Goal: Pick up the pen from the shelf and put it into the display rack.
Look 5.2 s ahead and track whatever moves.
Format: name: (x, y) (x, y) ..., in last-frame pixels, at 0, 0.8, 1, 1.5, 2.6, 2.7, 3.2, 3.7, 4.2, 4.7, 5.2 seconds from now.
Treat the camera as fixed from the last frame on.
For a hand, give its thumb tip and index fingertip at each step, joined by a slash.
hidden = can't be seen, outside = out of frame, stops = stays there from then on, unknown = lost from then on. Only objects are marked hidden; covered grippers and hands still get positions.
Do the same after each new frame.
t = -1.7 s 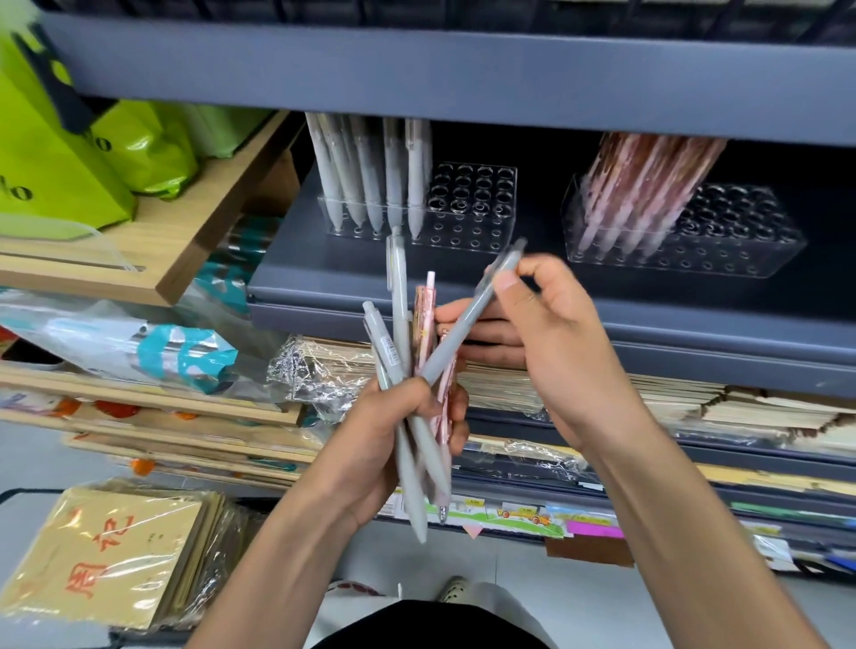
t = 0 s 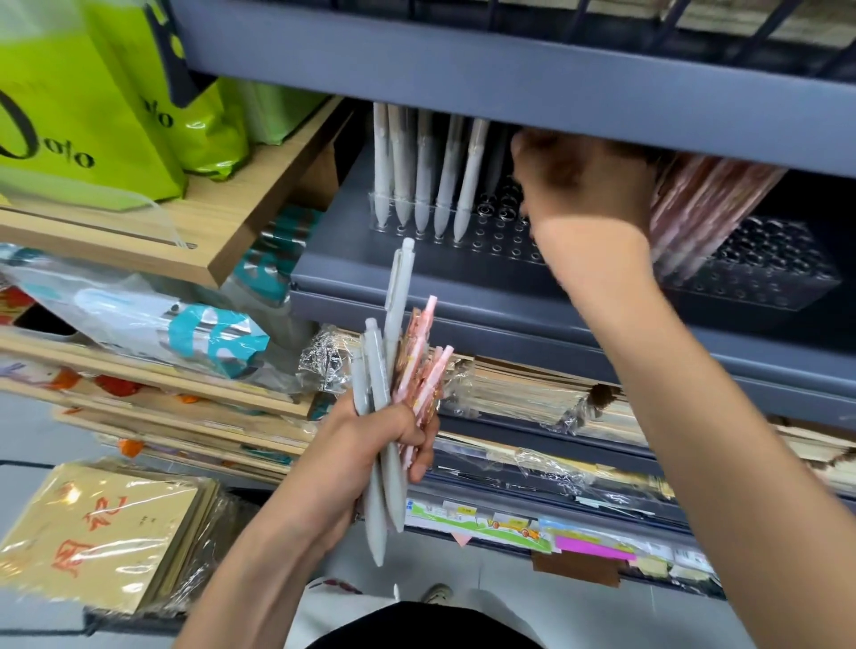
bunch of gray and pink pens: (391, 408) (417, 438) (405, 442) (391, 450) (525, 464) (542, 464) (579, 468) (583, 470) (578, 458) (520, 443) (544, 448)
gray pen: (396, 314) (532, 214) (575, 180) (506, 160) hidden hidden hidden hidden hidden hidden hidden
pink patterned pen: (415, 359) (449, 346) (436, 350) (424, 354) (611, 360) (715, 324) outside (751, 186) hidden hidden hidden
pink patterned pen: hidden hidden hidden hidden hidden hidden hidden hidden hidden (554, 421) (583, 428)
left hand: (427, 443)/(435, 415) (454, 470)/(467, 435) (437, 470)/(446, 435) (431, 483)/(431, 441) (567, 505)/(576, 479) (577, 508)/(582, 482) (621, 526)/(618, 491) (617, 516)/(623, 490) (622, 500)/(602, 463) (554, 476)/(551, 455) (589, 469)/(573, 467)
right hand: (517, 143)/(509, 138) (574, 189)/(569, 193) (598, 175)/(607, 181) (542, 113)/(565, 90) (634, 342)/(619, 337) (757, 311)/(743, 306) outside (782, 164)/(778, 142) (814, 173)/(797, 170) (582, 399)/(585, 389) (630, 386)/(623, 382)

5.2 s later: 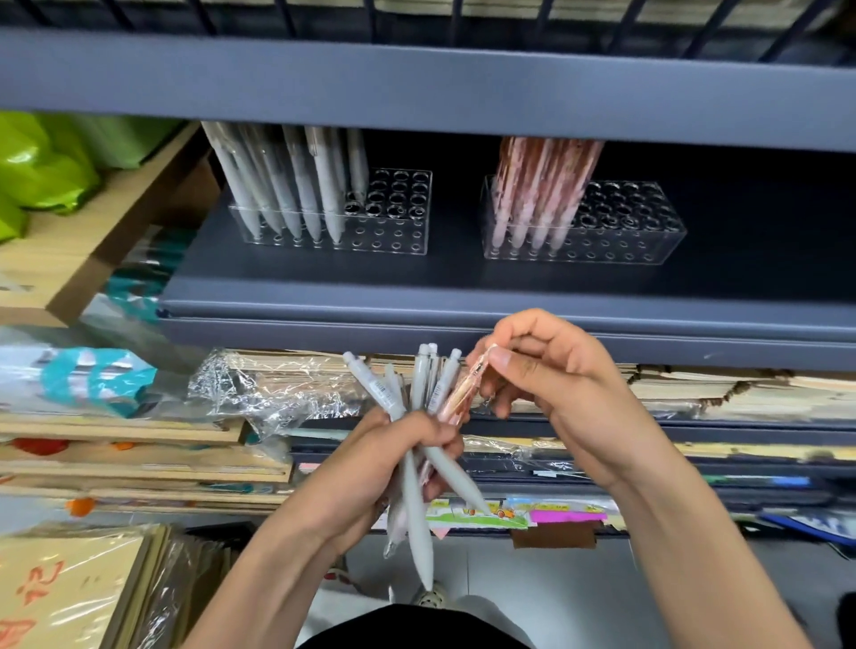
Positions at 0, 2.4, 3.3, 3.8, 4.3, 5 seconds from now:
bunch of gray and pink pens: (417, 435) (394, 435) (424, 433) (437, 413) (417, 433) (406, 446)
pink patterned pen: (455, 408) (597, 166) hidden hidden hidden hidden
pink patterned pen: hidden (433, 426) (504, 416) (697, 179) (603, 179) (612, 188)
gray pen: hidden hidden hidden (473, 385) (460, 411) (449, 420)
left hand: (456, 448)/(451, 448) (429, 430)/(445, 443) (468, 430)/(487, 420) (474, 396)/(457, 425) (451, 424)/(465, 447) (438, 433)/(459, 451)
right hand: (492, 361)/(488, 357) (633, 117)/(628, 109) (533, 364)/(524, 363) (767, 173)/(757, 168) (642, 129)/(637, 129) (501, 329)/(494, 333)

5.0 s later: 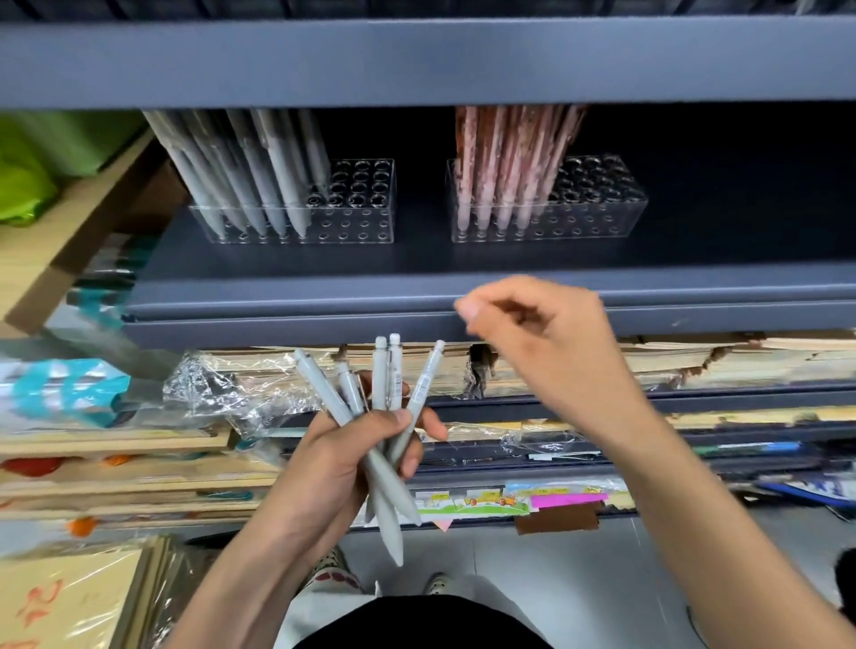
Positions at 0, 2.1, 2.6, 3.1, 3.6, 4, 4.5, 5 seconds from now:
bunch of gray and pink pens: (376, 431) (232, 419) (296, 436) (281, 436) (254, 425) (241, 438) (235, 452) (263, 461)
gray pen: (417, 401) (293, 162) (293, 162) (293, 162) (293, 162) (293, 162) hidden hidden
gray pen: (396, 395) (255, 382) (326, 399) (347, 325) (362, 192) (323, 154) (310, 166) (298, 169)
gray pen: hidden hidden hidden (288, 397) (257, 391) (249, 402) (247, 414) (279, 418)
left hand: (408, 416)/(429, 432) (263, 387)/(294, 359) (325, 397)/(366, 413) (319, 399)/(337, 386) (279, 375)/(298, 397) (266, 387)/(284, 406) (273, 398)/(283, 425) (306, 414)/(306, 442)
right hand: (464, 308)/(458, 313) (312, 102)/(329, 118) (326, 359)/(335, 353) (360, 261)/(383, 265) (354, 191)/(363, 177) (325, 131)/(340, 146) (296, 129)/(314, 127) (300, 282)/(295, 287)

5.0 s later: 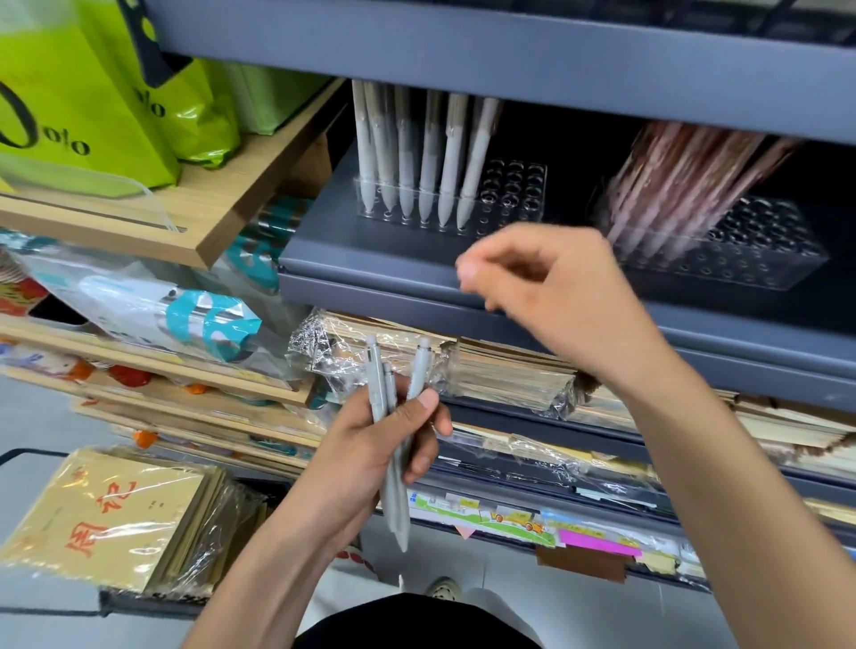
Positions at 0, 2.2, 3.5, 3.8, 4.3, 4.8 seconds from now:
bunch of gray and pink pens: (393, 431) (356, 413) hidden hidden hidden hidden
gray pen: (413, 395) (501, 144) hidden hidden hidden hidden
gray pen: hidden (377, 398) (523, 306) (591, 139) (506, 149) (499, 151)
gray pen: hidden (346, 413) (407, 426) (388, 431) (384, 423) (391, 381)
left hand: (436, 396)/(437, 424) (377, 374)/(398, 374) (457, 393)/(462, 400) (389, 376)/(406, 415) (382, 385)/(414, 407) (387, 374)/(386, 390)
right hand: (460, 271)/(456, 274) (529, 108)/(505, 132) (534, 296)/(526, 282) (611, 135)/(596, 138) (542, 95)/(555, 81) (523, 163)/(505, 176)

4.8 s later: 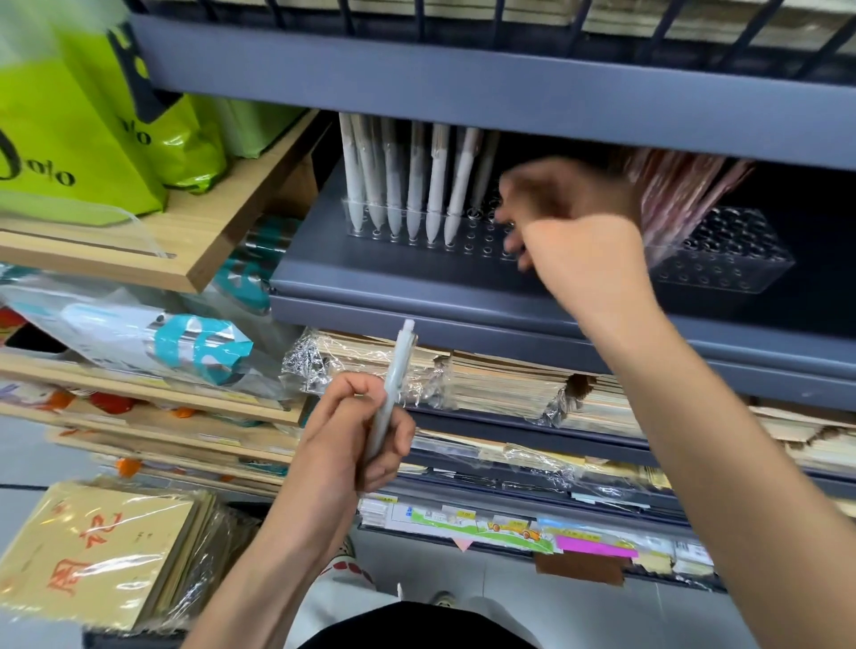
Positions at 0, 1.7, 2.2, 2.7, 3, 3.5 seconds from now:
left hand: (383, 392)/(383, 408) (422, 323)/(402, 278) (414, 330)/(407, 283) (381, 453)/(390, 467) (372, 589)/(368, 602) outside

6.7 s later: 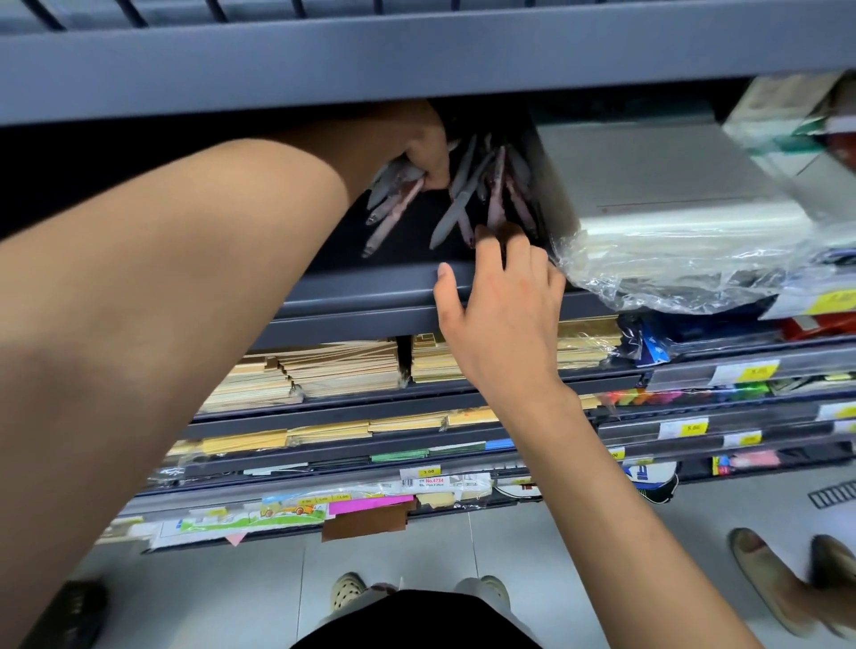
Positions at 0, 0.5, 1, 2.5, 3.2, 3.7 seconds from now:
bunch of mostly pink pens: hidden hidden (323, 176) (147, 201) outside outside
pink patterned pen: (498, 190) (498, 190) (487, 179) (319, 244) (126, 343) outside
right hand: (453, 265)/(480, 262) (453, 261)/(478, 257) (449, 251)/(487, 226) (361, 256)/(344, 238) (155, 303)/(138, 292) outside

